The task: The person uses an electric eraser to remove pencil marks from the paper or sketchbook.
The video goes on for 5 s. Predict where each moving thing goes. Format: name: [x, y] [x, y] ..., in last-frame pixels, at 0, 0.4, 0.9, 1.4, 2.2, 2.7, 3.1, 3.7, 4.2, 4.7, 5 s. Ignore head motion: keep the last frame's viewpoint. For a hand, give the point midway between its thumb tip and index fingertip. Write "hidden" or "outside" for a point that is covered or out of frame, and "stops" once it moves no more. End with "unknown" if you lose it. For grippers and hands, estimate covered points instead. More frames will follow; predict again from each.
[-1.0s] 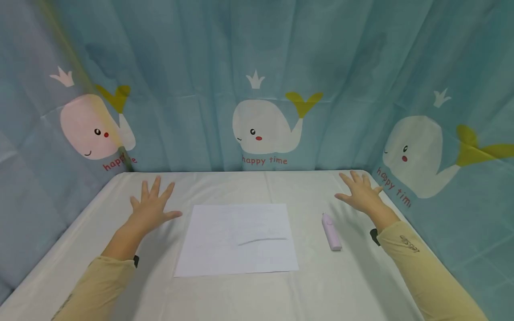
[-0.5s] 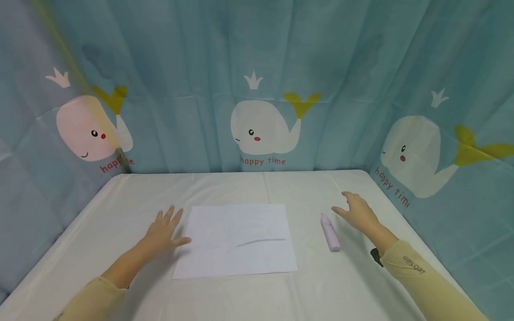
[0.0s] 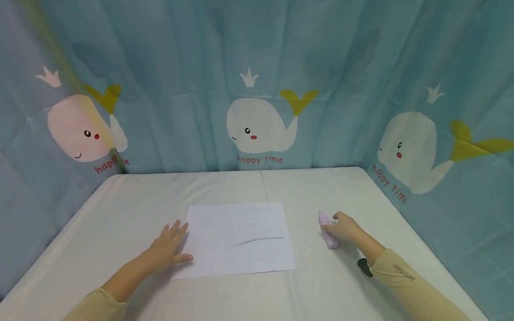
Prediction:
lilac electric eraser: [328, 230] [327, 229] [330, 218] [328, 205] [322, 205] [314, 211] [309, 218] [304, 218] stops
right hand: [326, 224] [322, 231] [324, 221] [326, 206] [317, 202] [299, 210] [294, 225] [288, 229] stops

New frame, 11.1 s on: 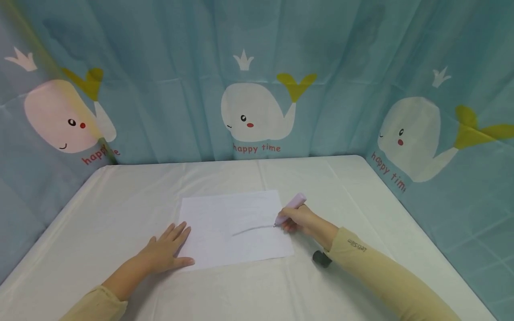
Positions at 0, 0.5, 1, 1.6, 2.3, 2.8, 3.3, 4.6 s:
lilac electric eraser: [291, 210] [289, 207] [287, 209] [287, 208] [283, 211] [284, 207] [282, 208] [279, 209]
right hand: [275, 219] [274, 218] [272, 218] [271, 219] [268, 218] stops

